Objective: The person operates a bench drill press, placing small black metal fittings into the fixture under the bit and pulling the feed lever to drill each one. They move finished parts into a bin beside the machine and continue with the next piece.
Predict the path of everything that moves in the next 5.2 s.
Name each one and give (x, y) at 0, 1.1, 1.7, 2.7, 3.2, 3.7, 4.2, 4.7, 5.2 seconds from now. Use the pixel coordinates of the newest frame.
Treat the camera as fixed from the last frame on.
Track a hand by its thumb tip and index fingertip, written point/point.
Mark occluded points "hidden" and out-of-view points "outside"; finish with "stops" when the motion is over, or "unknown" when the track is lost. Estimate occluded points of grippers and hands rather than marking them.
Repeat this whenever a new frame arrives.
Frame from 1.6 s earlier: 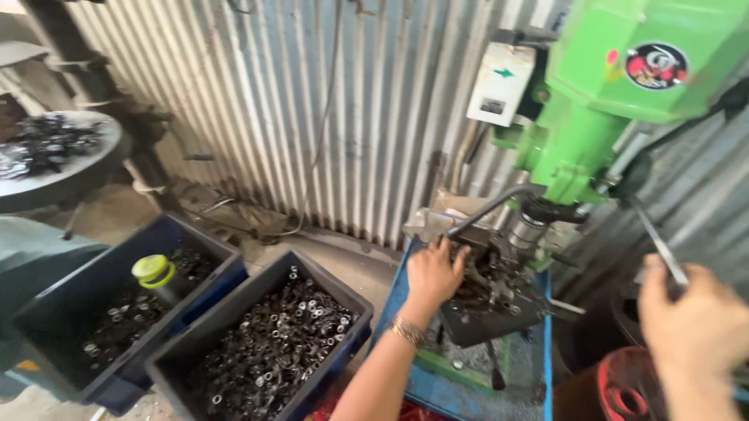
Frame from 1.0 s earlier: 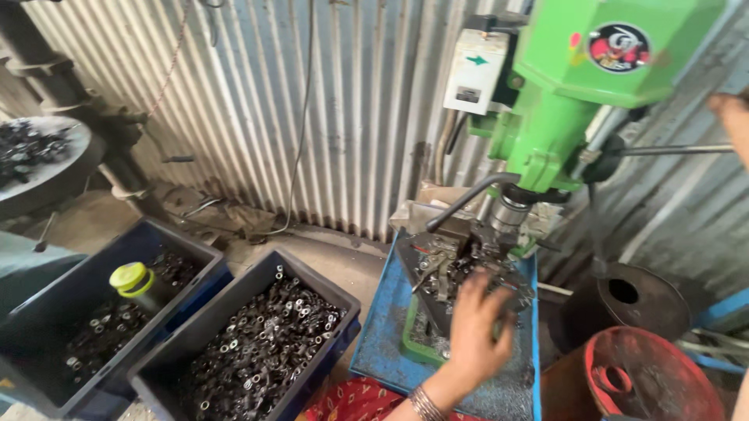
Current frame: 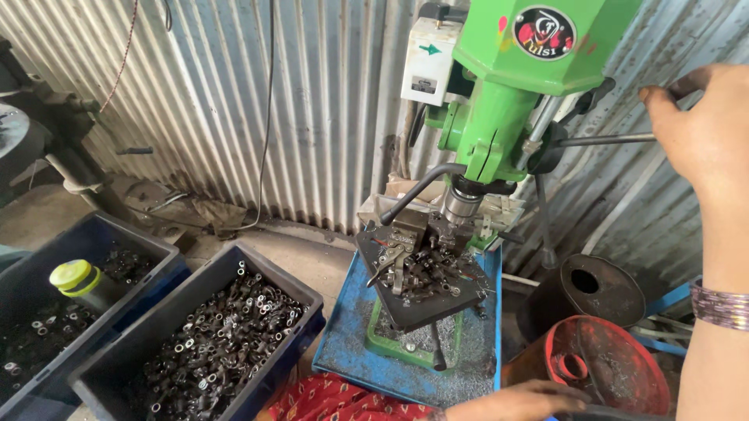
metal toggle clamp: (392, 262) (392, 262) (392, 262) (392, 262) (400, 251) (423, 258) stops
left hand: (575, 408)/(583, 396) (432, 330)/(422, 313) (429, 260)/(428, 250) (447, 305)/(440, 299) (424, 264)/(422, 251) (421, 220)/(409, 202) (419, 215)/(406, 221) (420, 216)/(403, 223) (422, 214)/(410, 212)
right hand: (645, 96)/(677, 98) (639, 97)/(674, 104) (647, 99)/(681, 104) (658, 101)/(691, 108) (670, 112)/(691, 124) (653, 115)/(682, 119) (583, 232)/(600, 243) (557, 239)/(580, 262) (546, 227)/(558, 249)

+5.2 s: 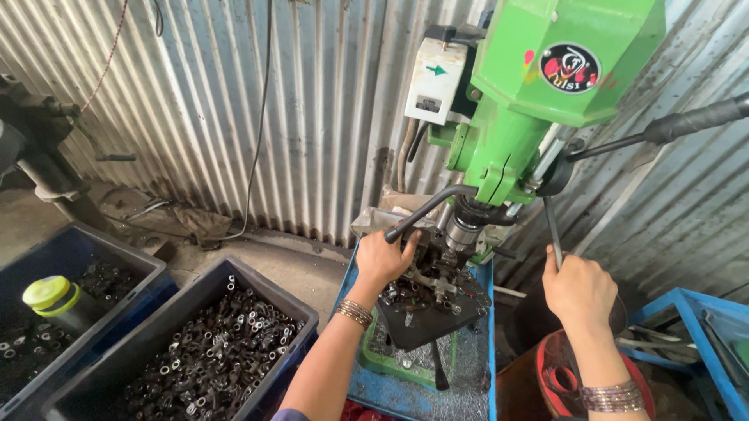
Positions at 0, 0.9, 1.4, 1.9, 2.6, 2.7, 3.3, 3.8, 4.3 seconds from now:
right hand: (549, 249)/(560, 271) (546, 245)/(553, 259) (542, 247)/(549, 265) (543, 246)/(548, 258) (540, 246)/(545, 255) (540, 246)/(545, 254) (536, 245)/(535, 259) (535, 245)/(540, 251) (534, 243)/(540, 248)

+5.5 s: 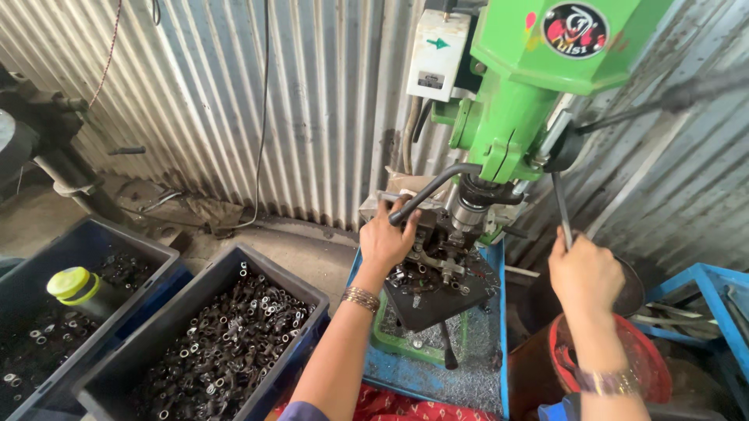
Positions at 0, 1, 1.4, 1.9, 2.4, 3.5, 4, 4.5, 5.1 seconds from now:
three-spoke drill feed lever: (563, 152) (560, 142) stops
metal toggle clamp: (425, 258) (394, 258) stops
small black metal fitting: hidden (440, 246) (437, 250) (550, 385) hidden hidden hidden hidden hidden
small black metal fitting: hidden hidden hidden hidden hidden (428, 256) (430, 257) (460, 279) (450, 268)
left hand: (416, 213)/(403, 203) (432, 253)/(431, 244) (423, 247)/(438, 243) (563, 400)/(563, 369) (453, 298)/(452, 287) (435, 252)/(436, 246) (435, 259)/(428, 255) (472, 287)/(455, 262) (470, 294)/(435, 257)
right hand: (560, 230)/(572, 244) (636, 105)/(680, 99) (639, 102)/(680, 95) (638, 100)/(680, 93) (635, 97)/(675, 93) (636, 89)/(674, 90) (638, 89)/(676, 91) (640, 87)/(678, 91) (641, 85)/(671, 85)

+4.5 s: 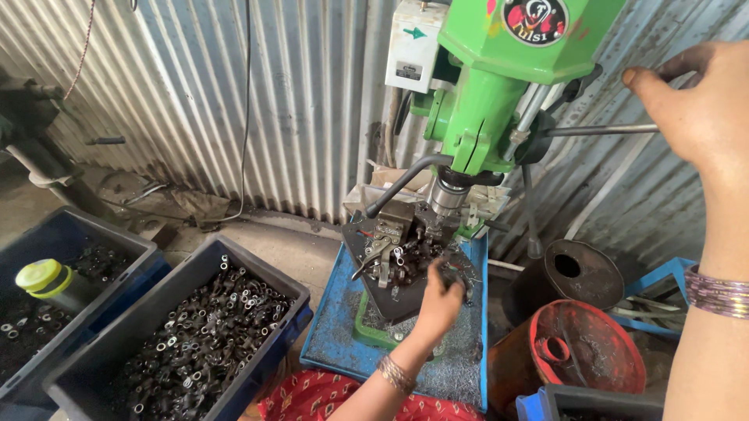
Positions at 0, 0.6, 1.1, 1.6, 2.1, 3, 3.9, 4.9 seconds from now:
metal toggle clamp: (378, 254) (378, 254) (378, 254) (378, 254) (378, 254) (378, 254) (382, 249) (405, 249)
small black metal fitting: (446, 275) (436, 263) (439, 259) (432, 249) (424, 245) (427, 249) hidden hidden
left hand: (457, 283)/(441, 258) (456, 289)/(421, 252) (433, 251)/(435, 254) (425, 249)/(428, 243) (413, 244)/(430, 240) (418, 251)/(430, 244) (379, 231)/(377, 219) (400, 205)/(389, 206)
right hand: (627, 80)/(666, 85) (628, 77)/(659, 78) (630, 77)/(664, 78) (635, 75)/(663, 81) (627, 78)/(666, 79) (628, 75)/(662, 79) (626, 78)/(655, 83) (542, 224)/(549, 228)

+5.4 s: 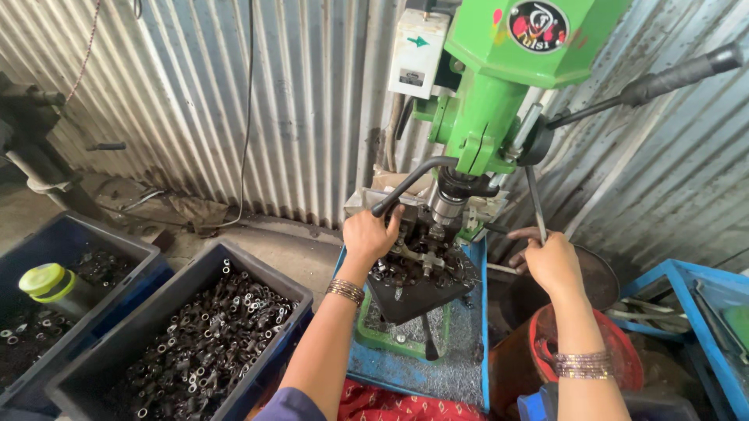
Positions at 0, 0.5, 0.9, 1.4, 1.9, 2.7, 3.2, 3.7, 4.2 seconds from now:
right hand: (530, 238)/(510, 236) (534, 247)/(512, 238) (535, 242)/(518, 233) (536, 237)/(523, 230) (536, 233)/(530, 231) (535, 228)/(536, 226) stops

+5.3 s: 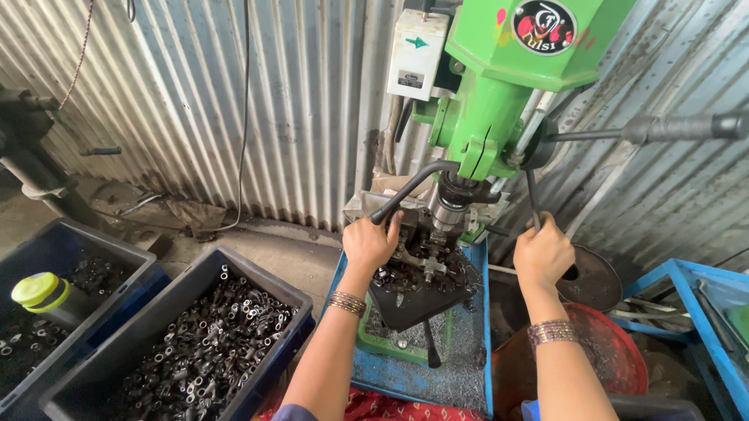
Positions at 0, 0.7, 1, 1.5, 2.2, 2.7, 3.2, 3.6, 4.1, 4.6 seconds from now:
metal toggle clamp: (410, 258) (391, 260) (384, 255) stops
small black metal fitting: hidden hidden hidden (428, 243) (509, 293) hidden hidden hidden hidden hidden
small black metal fitting: hidden hidden hidden hidden hidden (462, 262) (421, 253) (423, 249) (424, 253) (431, 253)
left hand: (401, 214)/(390, 220) (393, 228)/(369, 215) (428, 273)/(425, 259) (415, 238)/(425, 231) (496, 311)/(508, 290) (460, 264)/(458, 251) (431, 248)/(405, 241) (434, 251)/(412, 245) (424, 250)/(422, 240) (432, 252)/(433, 241)
right hand: (535, 225)/(535, 222) (567, 229)/(573, 216) (596, 145)/(623, 133) (617, 87)/(637, 89) (618, 92)/(640, 85) (619, 88)/(644, 83) (623, 85)/(642, 91) (624, 83)/(651, 86) (624, 83)/(651, 85) (625, 90)/(652, 84)

